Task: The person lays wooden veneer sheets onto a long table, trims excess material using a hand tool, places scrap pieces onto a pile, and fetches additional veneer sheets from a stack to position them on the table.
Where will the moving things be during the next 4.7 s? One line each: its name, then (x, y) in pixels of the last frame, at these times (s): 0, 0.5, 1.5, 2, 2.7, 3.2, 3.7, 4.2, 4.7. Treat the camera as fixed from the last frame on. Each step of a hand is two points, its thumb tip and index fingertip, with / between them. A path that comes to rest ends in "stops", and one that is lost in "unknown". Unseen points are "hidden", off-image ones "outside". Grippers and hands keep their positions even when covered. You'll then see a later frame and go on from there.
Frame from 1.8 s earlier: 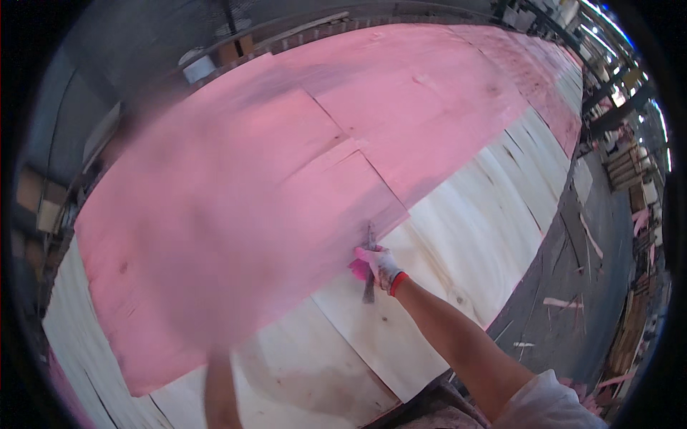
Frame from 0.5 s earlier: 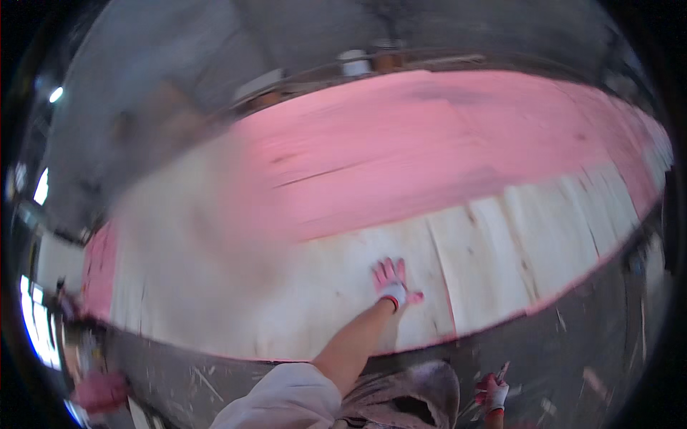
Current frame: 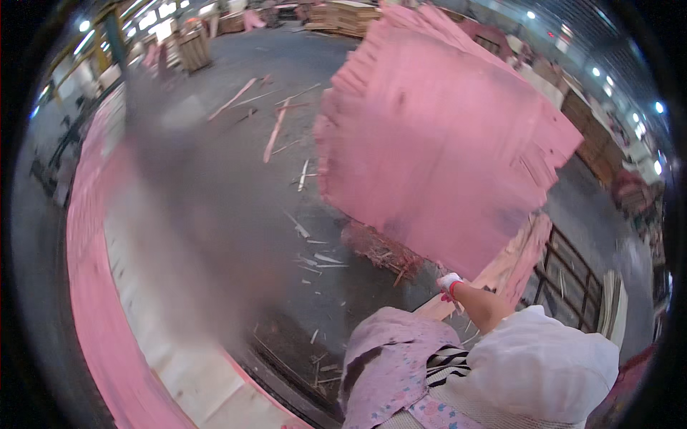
metal hand cutting tool: (451, 290) (487, 285) (511, 331) (518, 211) (508, 197) (504, 200) (494, 208) (475, 201) (475, 202)
pink veneer sheet: (440, 107) (440, 107) (440, 107) (440, 107) (438, 131) (394, 128) (344, 171) (346, 207) (349, 217)
pink veneer sheet with gray streak: (429, 204) (429, 204) (429, 204) (429, 204) (429, 204) (429, 204) (452, 204) (425, 197) (424, 197)
left hand: (294, 423)/(286, 424) (322, 371)/(311, 366) (361, 345)/(355, 344) (372, 323)/(365, 323) (484, 204)/(480, 204) (468, 235)/(462, 229) (441, 238)/(431, 240) (434, 279)/(420, 281) (417, 319)/(397, 321)
right hand: (437, 283)/(439, 288) (481, 276)/(479, 280) (506, 327)/(503, 329) (512, 207)/(510, 206) (503, 192)/(506, 191) (504, 208)/(498, 192) (487, 207)/(481, 196) (466, 203)/(457, 193) (463, 207)/(456, 199)

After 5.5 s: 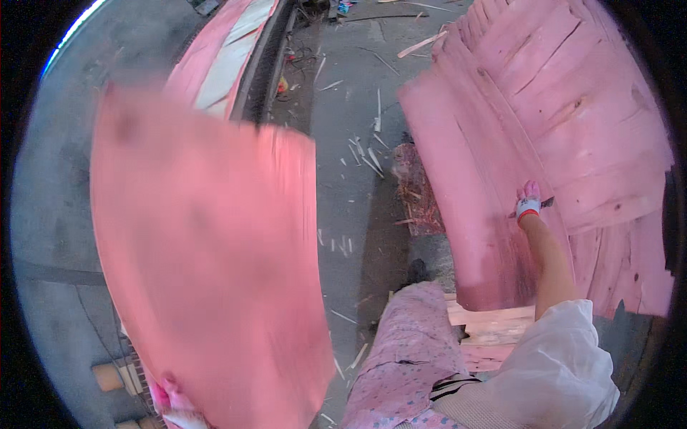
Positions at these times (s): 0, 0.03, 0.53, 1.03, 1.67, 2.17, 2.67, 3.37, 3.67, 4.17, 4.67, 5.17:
metal hand cutting tool: (532, 207) (535, 210) (555, 238) (602, 195) (587, 132) (368, 227) (73, 234) (205, 189) (212, 180) (154, 175) (165, 134) (188, 144)
pink veneer sheet: (215, 263) (220, 270) (263, 310) (248, 262) (252, 107) (145, 159) (59, 280) (138, 225) (153, 214) (142, 207) (138, 169) (153, 174)
pink veneer sheet with gray streak: (472, 188) (475, 191) (477, 195) (509, 182) (562, 179) (506, 115) stops
left hand: (154, 398)/(154, 377) (164, 395)/(163, 378) (205, 398)/(204, 389) (180, 347)/(182, 338) (158, 237)/(161, 232) (113, 216)/(108, 204) unknown
right hand: (510, 213)/(519, 189) (515, 213)/(524, 191) (554, 232)/(557, 214) (593, 200)/(601, 189) (581, 123)/(580, 117) (354, 224)/(356, 219) (59, 225)/(58, 227) (201, 165)/(198, 180) (203, 185)/(210, 183) (150, 178)/(151, 176) (160, 135)/(162, 134) (183, 146)/(184, 146)

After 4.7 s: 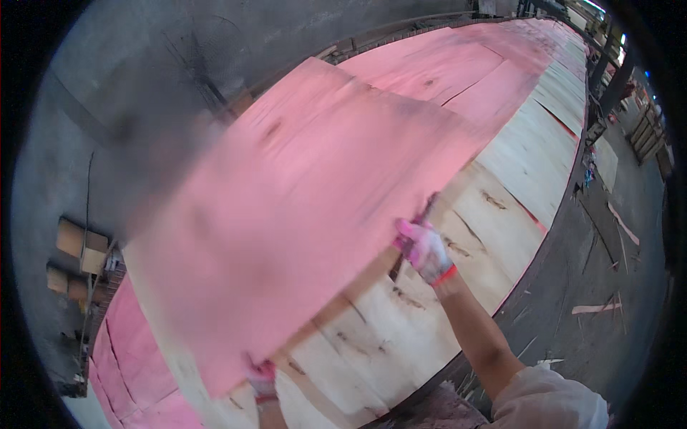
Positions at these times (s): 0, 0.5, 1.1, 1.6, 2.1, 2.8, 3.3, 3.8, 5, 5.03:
metal hand cutting tool: (413, 236) (402, 234) (409, 229) (395, 255) (331, 376) outside outside outside outside outside
pink veneer sheet: (301, 209) (311, 198) (282, 207) (234, 258) stops
left hand: (245, 354)/(250, 345) (249, 324)/(255, 318) (261, 323)/(264, 317) (294, 372)/(304, 371) outside outside outside unknown
right hand: (405, 225)/(406, 221) (392, 225)/(392, 221) (398, 215)/(401, 219) (385, 240)/(382, 247) outside outside outside outside outside outside

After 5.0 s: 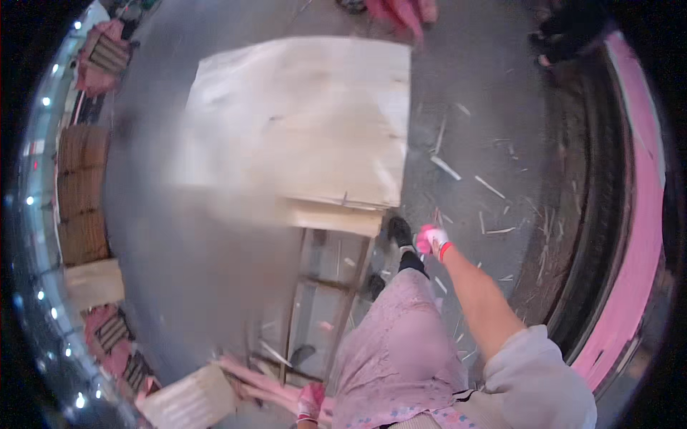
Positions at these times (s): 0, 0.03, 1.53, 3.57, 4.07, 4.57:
metal hand cutting tool: (436, 231) (447, 229) (403, 267) outside outside outside
pale veneer sheet with split: (301, 123) (301, 123) (295, 162) outside outside outside
pale veneer sheet: hidden hidden hidden (506, 385) (539, 414) (543, 395)
left hand: (313, 378)/(319, 377) (322, 382)/(328, 382) (278, 306)/(289, 299) unknown
right hand: (432, 237)/(433, 229) (435, 231)/(437, 224) (385, 245)/(378, 233) outside outside outside

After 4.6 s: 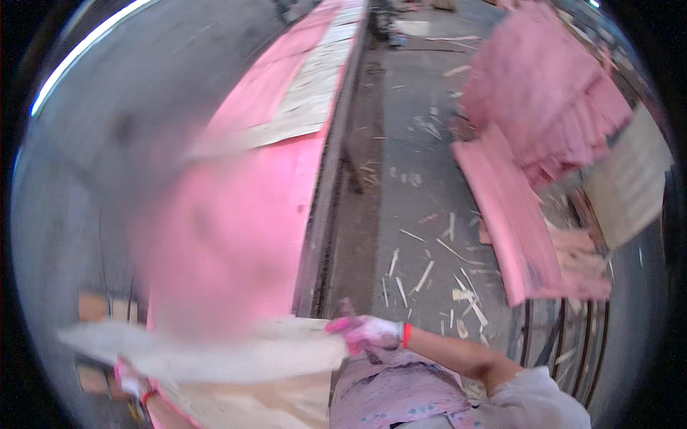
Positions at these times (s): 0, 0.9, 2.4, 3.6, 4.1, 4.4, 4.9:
metal hand cutting tool: (355, 327) (310, 190) (308, 142) (260, 76) (202, 72) (187, 101) (266, 154)
pale veneer sheet with split: (215, 349) (215, 234) (232, 173) (195, 123) (149, 120) (150, 164) (149, 172)
pale veneer sheet: (247, 402) (211, 299) stops
left hand: (122, 352)/(126, 348) (281, 284)/(297, 282) (226, 266)/(224, 265) (115, 222)/(122, 219) unknown
right hand: (347, 335)/(333, 330) (293, 193)/(296, 191) (301, 125)/(298, 132) (254, 63)/(253, 66) (196, 75)/(192, 58) (184, 108)/(179, 80) (252, 157)/(253, 160)

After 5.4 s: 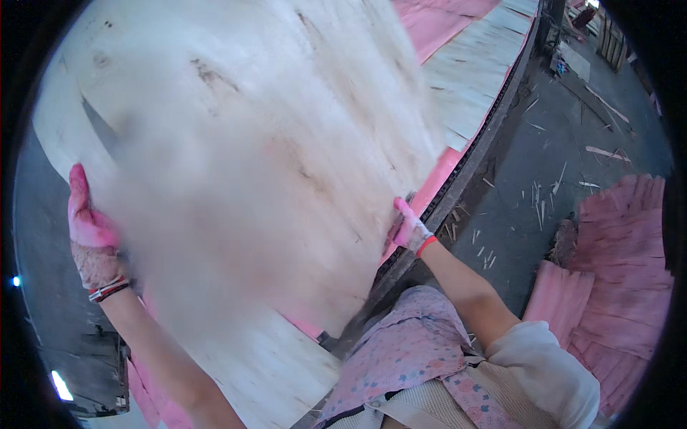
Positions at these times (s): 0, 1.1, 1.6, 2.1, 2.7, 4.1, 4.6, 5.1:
metal hand cutting tool: (398, 222) (420, 216) (418, 202) (406, 223) (410, 226) (349, 351) (312, 360) (348, 292)
pale veneer sheet with split: (263, 150) (328, 176) (327, 166) (328, 170) (333, 176) (316, 168) stops
pale veneer sheet: (258, 370) (258, 370) (258, 370) (258, 370) (258, 370) (227, 365) (206, 365) (208, 326)
left hand: (76, 174)/(95, 156) (317, 281)/(320, 279) (319, 275)/(316, 273) (324, 293)/(331, 292) (335, 352)/(342, 349) (304, 426)/(313, 425) (278, 419)/(285, 412) (259, 392)/(261, 390)
right hand: (398, 201)/(387, 213) (406, 211)/(401, 213) (407, 194)/(403, 198) (403, 200)/(397, 207) (407, 205)/(403, 212) (336, 364)/(343, 355) (295, 366)/(311, 360) (320, 295)/(333, 278)

